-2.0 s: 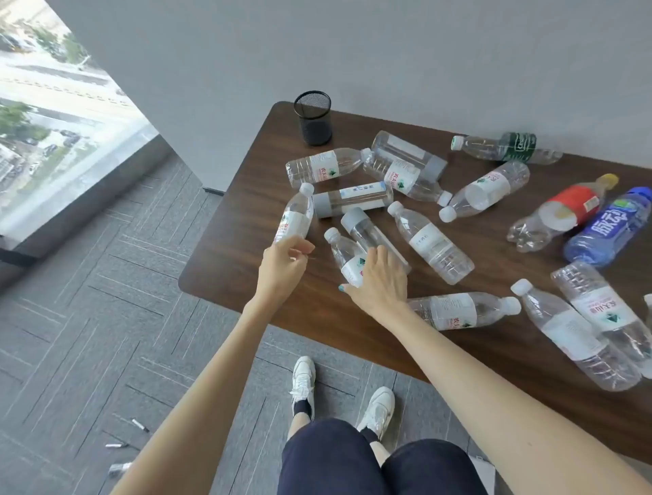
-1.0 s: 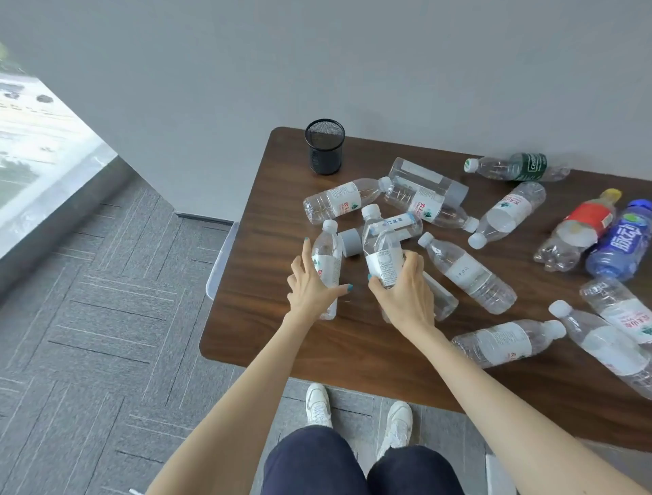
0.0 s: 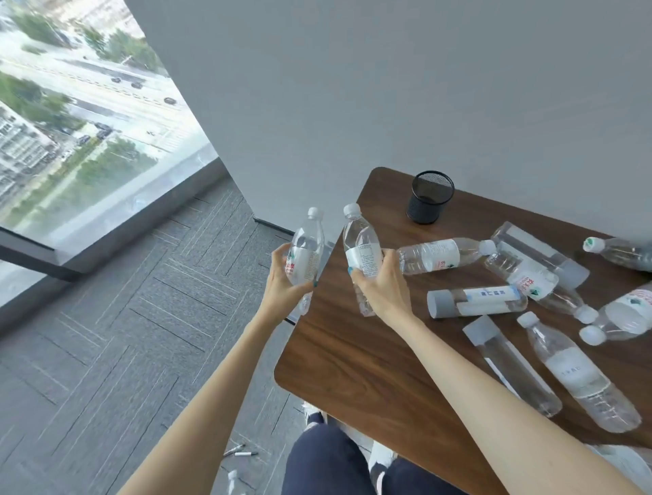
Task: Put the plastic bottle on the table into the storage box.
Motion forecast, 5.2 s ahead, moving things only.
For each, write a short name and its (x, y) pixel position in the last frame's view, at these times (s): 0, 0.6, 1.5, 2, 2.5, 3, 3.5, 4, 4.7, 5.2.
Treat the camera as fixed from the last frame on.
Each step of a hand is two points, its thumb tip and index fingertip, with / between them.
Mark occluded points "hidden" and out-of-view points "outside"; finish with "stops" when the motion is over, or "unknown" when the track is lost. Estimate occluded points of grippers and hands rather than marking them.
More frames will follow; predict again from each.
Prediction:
clear water bottle with red and white label: (304, 260) (294, 255) (296, 286) stops
clear water bottle with red and white label: (363, 259) (330, 253) (313, 264) (301, 286) stops
clear water bottle with red and white label: (441, 255) (441, 255) (441, 255) (441, 255) (441, 255) (448, 252) (431, 254) (391, 265) (324, 256) (275, 248)
clear cylindrical bottle with wide grey cap: (477, 301) (477, 301) (477, 301) (477, 301) (477, 301) (477, 301) (473, 301) (471, 301) (394, 262) (332, 257)
left hand: (315, 282)/(294, 247) (278, 253)/(266, 234) (251, 251)/(257, 242) (275, 246)/(284, 241) (357, 252)/(372, 248) (448, 263)/(444, 224) (434, 268)/(425, 239) (400, 283)/(381, 255) (338, 270)/(315, 253) (283, 263)/(268, 251)
right hand: (352, 268)/(375, 256) (307, 239)/(323, 245) (295, 243)/(324, 249) (326, 252)/(321, 245) (416, 269)/(405, 259) (512, 289)/(498, 272) (482, 304)/(478, 271) (459, 314)/(451, 282) (379, 247)/(392, 243) (322, 235)/(335, 242)

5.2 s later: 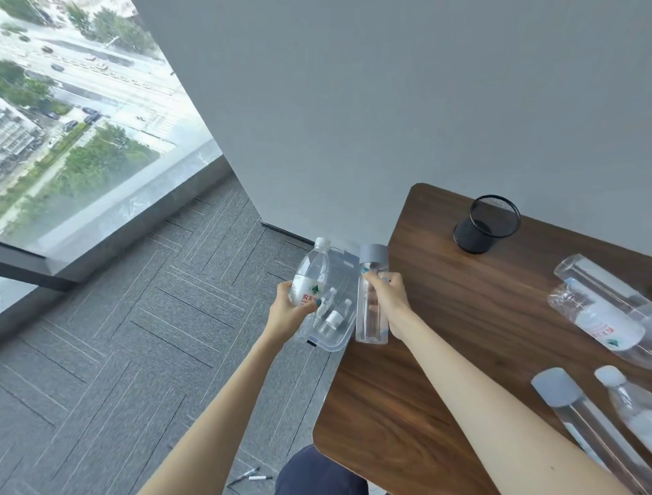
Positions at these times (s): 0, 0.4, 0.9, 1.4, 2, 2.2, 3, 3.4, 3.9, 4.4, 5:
clear water bottle with red and white label: (308, 285) (311, 270) (303, 267) (303, 267) hidden hidden hidden hidden hidden hidden hidden
clear cylindrical bottle with wide grey cap: (373, 294) (357, 280) (338, 280) (322, 268) hidden hidden hidden hidden hidden hidden hidden
clear cylindrical bottle with wide grey cap: (591, 431) (591, 431) (591, 431) (591, 431) (591, 431) (591, 431) (591, 431) (581, 430) (554, 377) (536, 346) (404, 316)
clear water bottle with white label: (632, 406) (632, 406) (632, 406) (632, 406) (632, 406) (632, 406) (632, 406) (632, 406) (625, 414) (584, 373) (459, 316)
left hand: (319, 304)/(299, 286) (318, 275)/(287, 248) (293, 275)/(289, 264) (290, 278)/(295, 272) (325, 285)/(334, 279) (358, 290)/(368, 284) (599, 414)/(625, 386) (562, 427)/(595, 401) (544, 400)/(554, 367) (548, 391)/(522, 355) (428, 347)/(389, 323)
right hand: (364, 272)/(376, 276) (352, 262)/(358, 269) (332, 264)/(343, 272) (334, 267)/(346, 260) (375, 283)/(367, 277) (415, 294)/(404, 285) outside outside outside (634, 425)/outside (480, 353)/(497, 331)

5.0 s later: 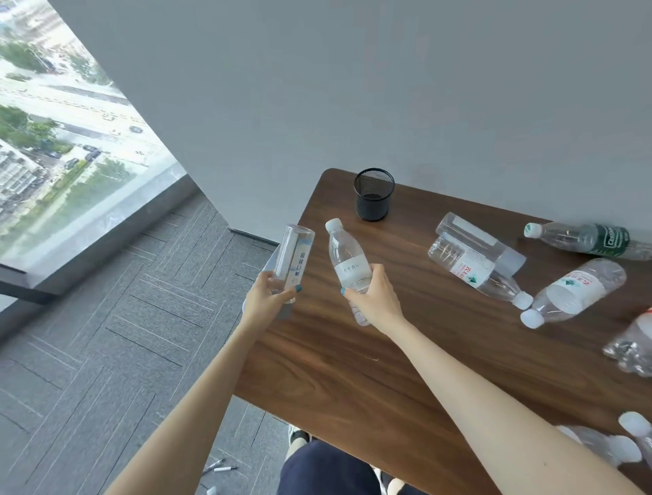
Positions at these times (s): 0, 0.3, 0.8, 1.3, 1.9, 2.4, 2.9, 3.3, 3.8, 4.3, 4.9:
clear cylindrical bottle with wide grey cap: (290, 267) (249, 262) (221, 254) (208, 270) hidden hidden hidden hidden hidden hidden hidden
clear water bottle with white label: (351, 272) (304, 257) (270, 249) (268, 259) (251, 261) hidden hidden hidden hidden hidden hidden
clear water bottle with red and white label: (474, 268) (474, 268) (474, 268) (474, 268) (474, 268) (474, 268) (474, 268) (474, 268) (468, 271) (445, 275) (390, 269)
clear cylindrical bottle with wide grey cap: (481, 243) (481, 243) (481, 243) (481, 243) (481, 243) (481, 243) (481, 243) (481, 243) (481, 243) (465, 249) (449, 252)
left hand: (302, 287)/(278, 273) (253, 271)/(238, 266) (220, 259)/(213, 253) (206, 256)/(209, 249) (199, 258)/(208, 254) (212, 258)/(222, 251) (267, 256)/(275, 252) (369, 263)/(379, 259) (458, 269)/(490, 241) (437, 273)/(460, 251) (376, 269)/(397, 249)
right hand: (345, 288)/(363, 272) (285, 268)/(305, 258) (243, 250)/(264, 249) (240, 254)/(262, 259) (232, 247)/(262, 252) (252, 258)/(251, 253) (314, 268)/(304, 261) (426, 276)/(413, 270) (538, 265)/(528, 260) (512, 243)/(518, 234) (463, 263)/(468, 242)

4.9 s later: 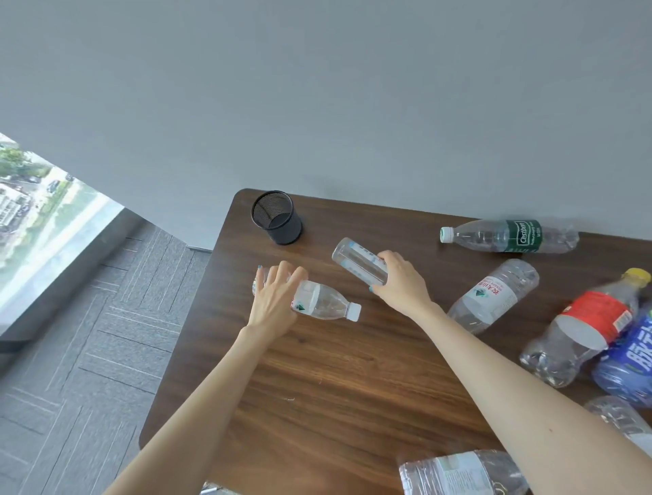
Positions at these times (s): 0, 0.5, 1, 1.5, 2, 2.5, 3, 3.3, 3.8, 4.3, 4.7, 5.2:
clear water bottle with red and white label: (306, 297) (226, 314) (140, 319) (130, 308) (134, 304) hidden hidden hidden hidden hidden hidden hidden
clear cylindrical bottle with wide grey cap: (370, 267) (300, 281) (200, 291) (174, 288) (177, 292) (171, 295) (149, 302) hidden hidden hidden hidden hidden
left hand: (280, 307)/(301, 281) (199, 340)/(203, 304) (123, 345)/(109, 318) (121, 327)/(113, 314) (123, 310)/(121, 295) (115, 313)/(123, 303) (117, 309)/(128, 300) (120, 308)/(133, 299) (149, 313)/(161, 305) (238, 360)/(249, 351) (322, 410)/(335, 402) (389, 462)/(403, 453)
right hand: (373, 285)/(379, 260) (294, 303)/(303, 276) (175, 308)/(191, 287) (150, 297)/(170, 289) (155, 294)/(178, 294) (153, 294)/(179, 295) (155, 293)/(169, 291) (159, 302)/(160, 300) (187, 303)/(181, 301) (291, 357)/(281, 351) (394, 414)/(383, 407) (471, 460)/(460, 455)

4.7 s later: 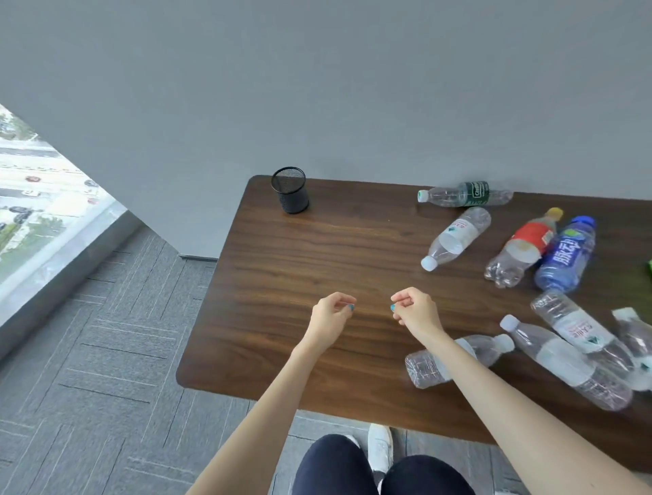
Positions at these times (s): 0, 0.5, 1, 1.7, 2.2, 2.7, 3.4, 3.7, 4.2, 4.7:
clear water bottle with red and white label: (455, 360) (455, 360) (463, 357) (468, 364) (456, 385) (356, 375) (190, 348) (186, 318) (173, 283) (172, 267)
clear water bottle with red and white label: (565, 361) (565, 361) (565, 361) (536, 351) (506, 351) (406, 325) (254, 300) (239, 281) (224, 258) (209, 250)
left hand: (347, 308)/(356, 303) (402, 337)/(411, 331) (495, 392)/(469, 324) (504, 377)/(470, 347) (492, 397)/(450, 370) (385, 381)/(340, 362) (202, 345)/(171, 338) (195, 308)/(168, 306) (179, 277)/(161, 281) (168, 258)/(153, 260)
right hand: (401, 308)/(393, 303) (460, 331)/(452, 326) (531, 347)/(525, 345) (568, 388)/(590, 358) (542, 389)/(555, 356) (426, 362)/(440, 328) (247, 328)/(265, 298) (231, 299)/(248, 273) (209, 266)/(230, 255) (194, 252)/(214, 250)

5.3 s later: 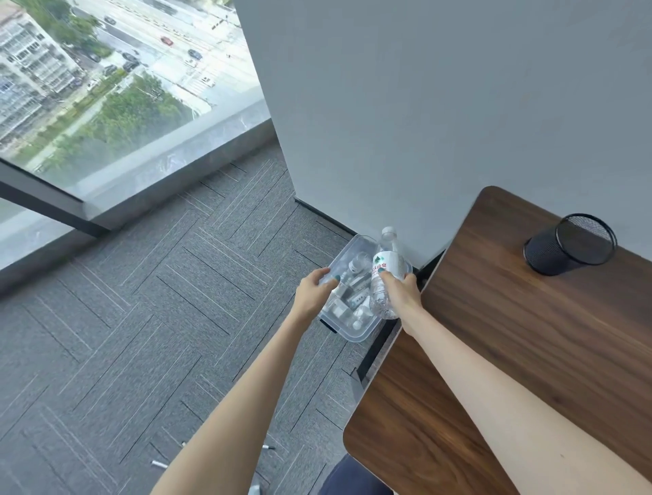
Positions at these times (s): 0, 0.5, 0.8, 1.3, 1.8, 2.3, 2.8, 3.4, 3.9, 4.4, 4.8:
clear water bottle with red and white label: (385, 272) (363, 280) hidden hidden hidden hidden hidden hidden hidden hidden hidden
clear water bottle with red and white label: outside outside outside outside outside outside outside outside outside outside (571, 364)
cola bottle with red label and yellow cap: outside outside outside outside outside outside outside outside outside outside (638, 350)
left hand: (338, 280)/(331, 269) (336, 277)/(337, 269) (356, 280)/(361, 272) (441, 301)/(451, 298) (605, 374)/(623, 376) outside outside outside outside outside (647, 427)/(583, 354)
right hand: (382, 272)/(398, 276) (381, 279)/(387, 273) (401, 288)/(397, 281) (486, 322)/(477, 313) outside outside outside outside outside outside outside

